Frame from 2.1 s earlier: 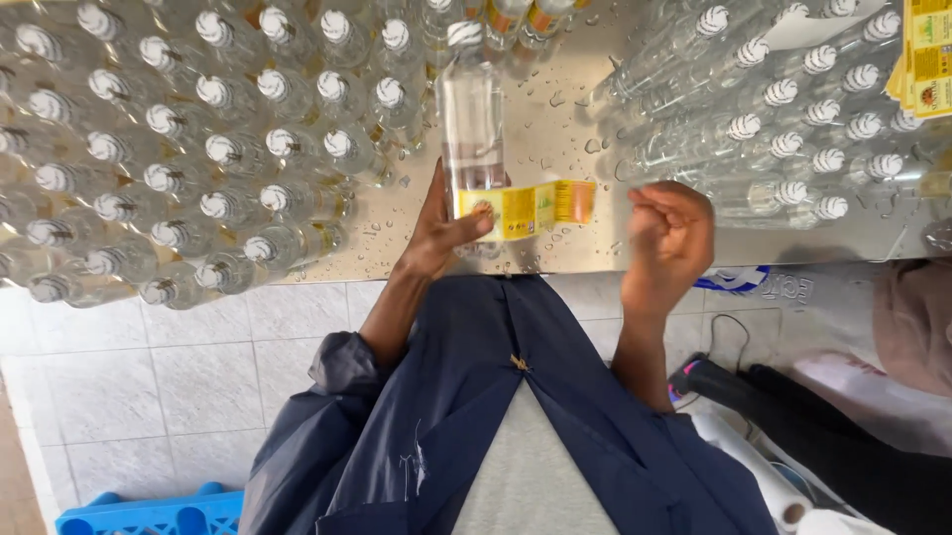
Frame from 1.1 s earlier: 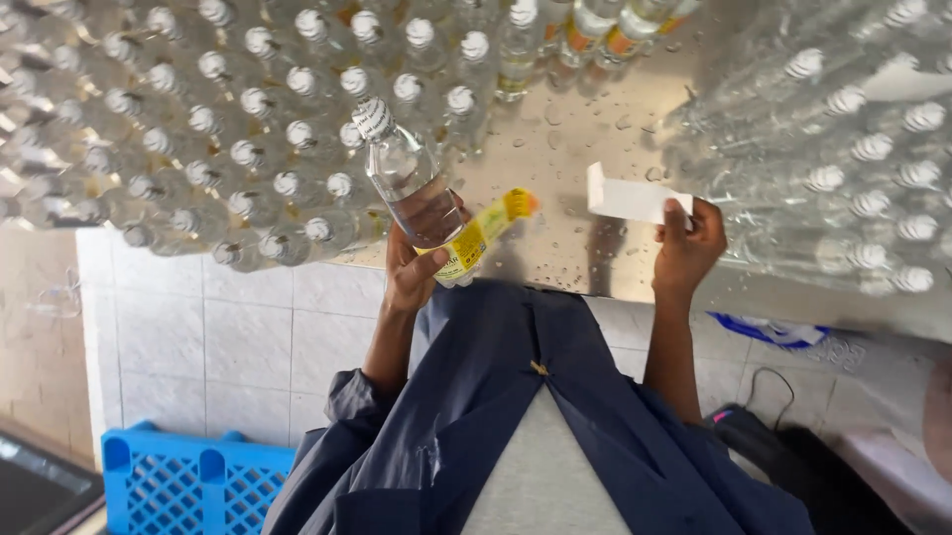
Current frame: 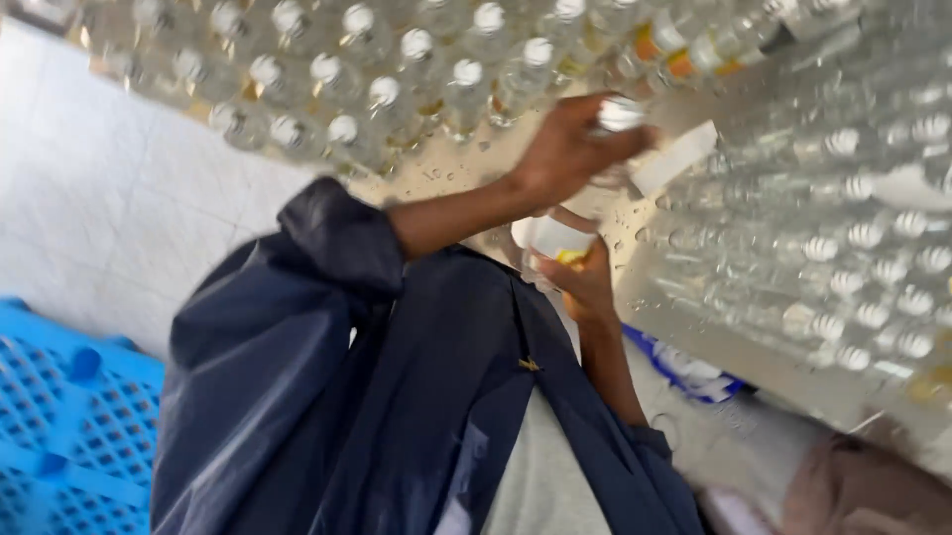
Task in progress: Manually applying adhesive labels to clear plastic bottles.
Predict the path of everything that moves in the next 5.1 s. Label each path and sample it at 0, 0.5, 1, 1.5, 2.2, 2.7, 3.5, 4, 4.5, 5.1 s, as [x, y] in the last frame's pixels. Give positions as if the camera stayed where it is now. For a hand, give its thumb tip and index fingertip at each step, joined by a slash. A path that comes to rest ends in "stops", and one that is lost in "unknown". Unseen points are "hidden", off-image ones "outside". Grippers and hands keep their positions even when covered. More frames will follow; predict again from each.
clear plastic bottle with white cap: [580, 201] [581, 232] [562, 119] [562, 165] [445, 165] [442, 143] [438, 126] stops
yellow adhesive label: [565, 248] [557, 292] [563, 214] [568, 227] hidden hidden hidden hidden hidden hidden
left hand: [654, 132]/[651, 133] [661, 147]/[649, 171] outside [582, 79]/[578, 89] [486, 158]/[459, 136] [432, 120]/[458, 101] [595, 240]/[583, 216] [640, 314]/[653, 273] [789, 271]/[801, 240] outside
right hand: [537, 258]/[543, 227] [604, 286]/[538, 240] [621, 357]/[583, 349] [549, 219]/[594, 181] [441, 163]/[465, 131] [439, 161]/[466, 121] [657, 236]/[678, 225] outside [951, 320]/[931, 315] [931, 465]/[915, 457]

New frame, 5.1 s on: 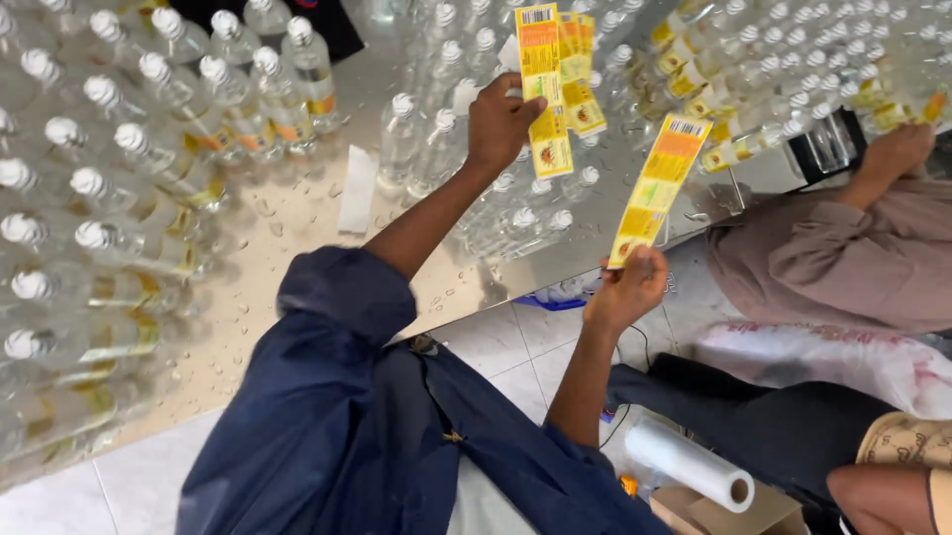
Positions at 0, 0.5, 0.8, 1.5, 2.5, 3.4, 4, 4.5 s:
yellow adhesive label: [659, 190] [552, 198] [416, 217] [215, 321] [168, 311] [191, 330] [178, 353] [170, 374]
yellow adhesive label: [543, 92] [562, 81] stops
left hand: [544, 99]/[536, 90] [513, 94]/[533, 114] [406, 194]/[415, 176] [247, 376]/[252, 388] [137, 428]/[186, 418] [190, 388]/[184, 376] [193, 384]/[199, 383] [186, 386]/[201, 403]
right hand: [648, 248]/[644, 250] [564, 254]/[564, 252] [454, 240]/[472, 221] [305, 359]/[312, 365] [277, 389]/[279, 398] [287, 360]/[294, 365] [259, 369]/[277, 367] [239, 386]/[255, 380]

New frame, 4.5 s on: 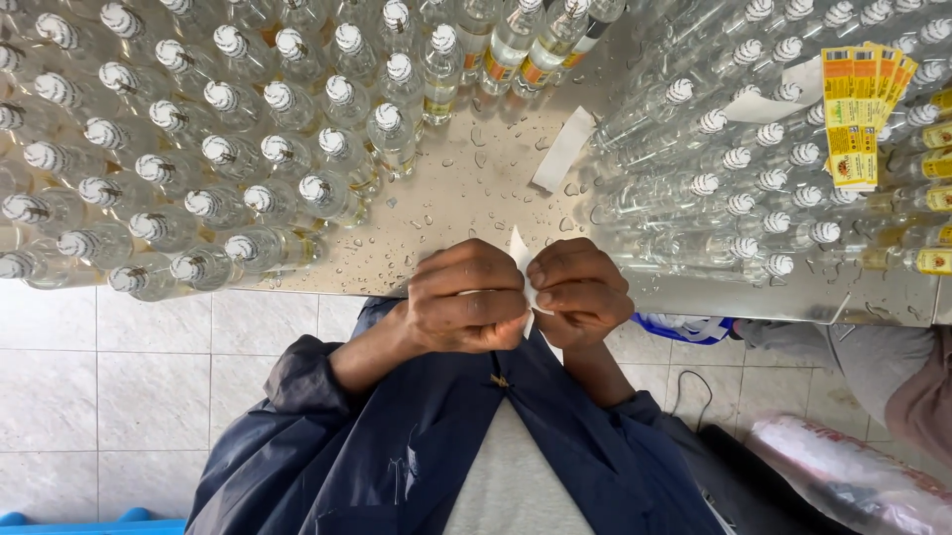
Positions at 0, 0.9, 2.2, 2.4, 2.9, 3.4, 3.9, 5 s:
yellow adhesive label: [524, 279] [532, 302] [500, 273] [498, 266] [495, 215] [497, 259] [498, 260] [515, 312]
left hand: [526, 294]/[531, 314] [536, 289]/[549, 283] [427, 191]/[427, 189] [459, 219]/[472, 209] [443, 220]/[438, 208] [497, 271]/[504, 275] [490, 317]/[506, 325] [496, 310]/[520, 309]
right hand: [529, 306]/[534, 305] [543, 288]/[556, 282] [557, 232]/[570, 230] [552, 230]/[569, 228] [542, 237]/[564, 231] [508, 292]/[519, 283] [525, 320]/[523, 331] [522, 322]/[520, 323]

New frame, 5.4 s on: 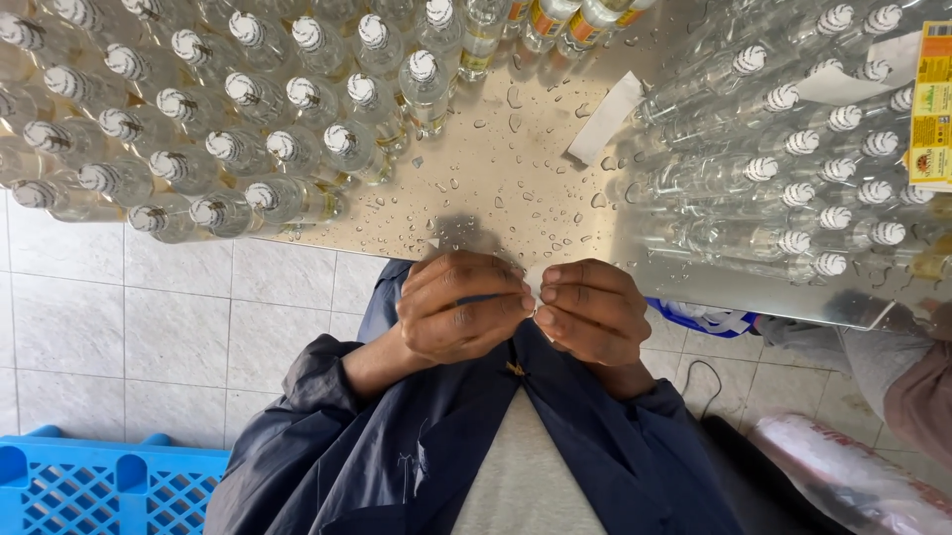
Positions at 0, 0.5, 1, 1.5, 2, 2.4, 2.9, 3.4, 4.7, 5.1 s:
yellow adhesive label: [534, 290] [547, 325] [505, 287] [504, 287] [513, 277] [505, 270] [516, 280] stops
left hand: [522, 302]/[536, 305] [527, 318]/[549, 337] [522, 338]/[534, 358] [523, 346]/[527, 360] [512, 332]/[521, 349] [500, 320]/[516, 336] [499, 356]/[519, 330] [555, 302]/[553, 255] [544, 272]/[553, 267] [544, 274]/[553, 266]
right hand: [547, 324]/[537, 318] [558, 337]/[563, 331] [541, 359]/[556, 364] [532, 353]/[547, 374] [527, 327]/[543, 364] [528, 318]/[534, 354] [552, 333]/[598, 324] [544, 307]/[595, 291] [585, 300]/[583, 281] [593, 287]/[590, 279]

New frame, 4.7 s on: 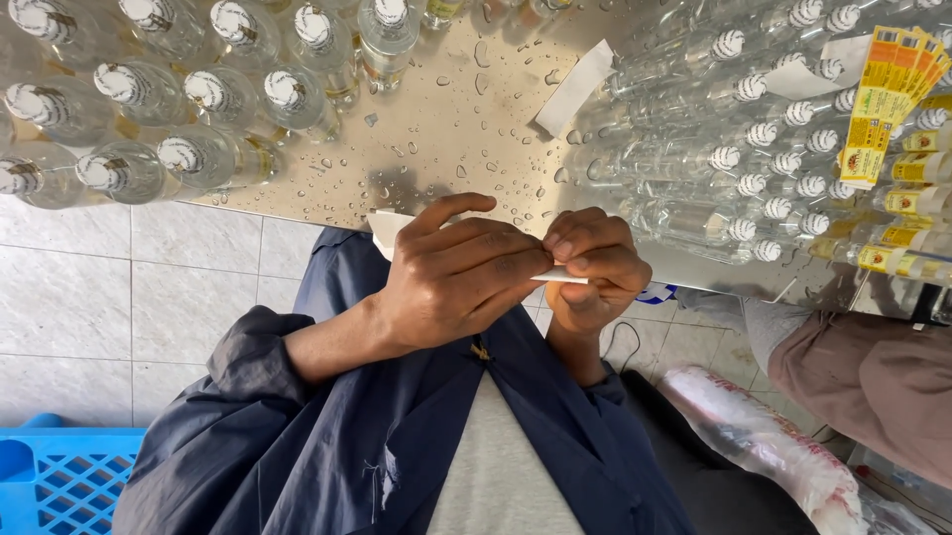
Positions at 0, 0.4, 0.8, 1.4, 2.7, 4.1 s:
left hand: [542, 269]/[552, 263] [543, 271]/[553, 262] [548, 257]/[547, 259] [532, 249]/[541, 251] [524, 244]/[533, 248] [524, 239]/[531, 240]
right hand: [571, 292]/[568, 271] [583, 280]/[577, 270] [565, 258]/[565, 255] [545, 248]/[546, 247] [534, 254]/[540, 250] [537, 242]/[565, 230]

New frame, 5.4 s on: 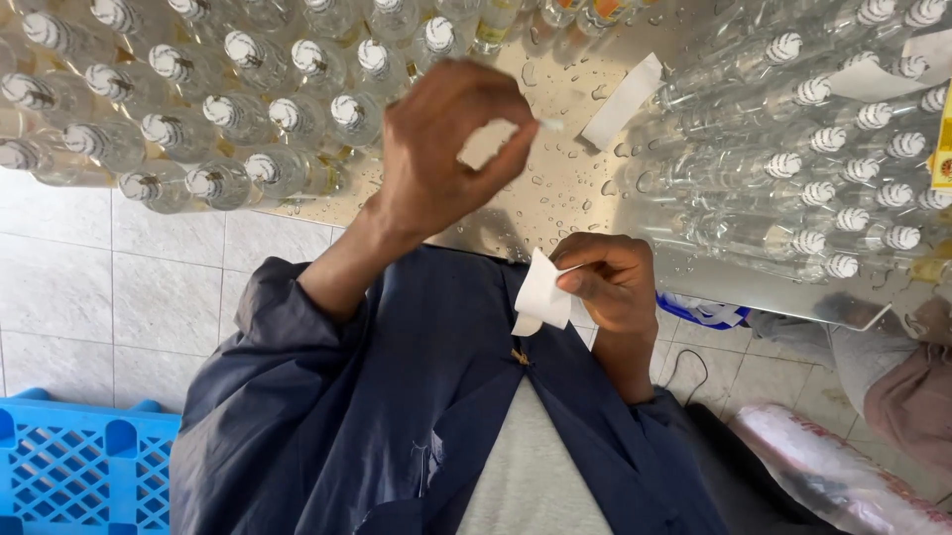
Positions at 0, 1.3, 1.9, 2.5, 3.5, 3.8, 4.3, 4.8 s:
yellow adhesive label: [541, 294] [585, 249] [585, 244] [550, 255] [539, 242] [537, 240] [523, 240] [523, 223]
left hand: [525, 117]/[523, 123] [558, 184]/[580, 156] [584, 216]/[588, 206] [586, 212]/[588, 200] [557, 214]/[579, 217] [556, 215]/[571, 214] [565, 224]/[589, 223] [549, 210]/[557, 191]
right hand: [560, 277]/[556, 268] [639, 219]/[629, 214] [631, 215]/[634, 199] [601, 219]/[598, 204] [588, 222]/[579, 224] [622, 213]/[601, 213] [579, 218]/[582, 219] [634, 204]/[631, 202]

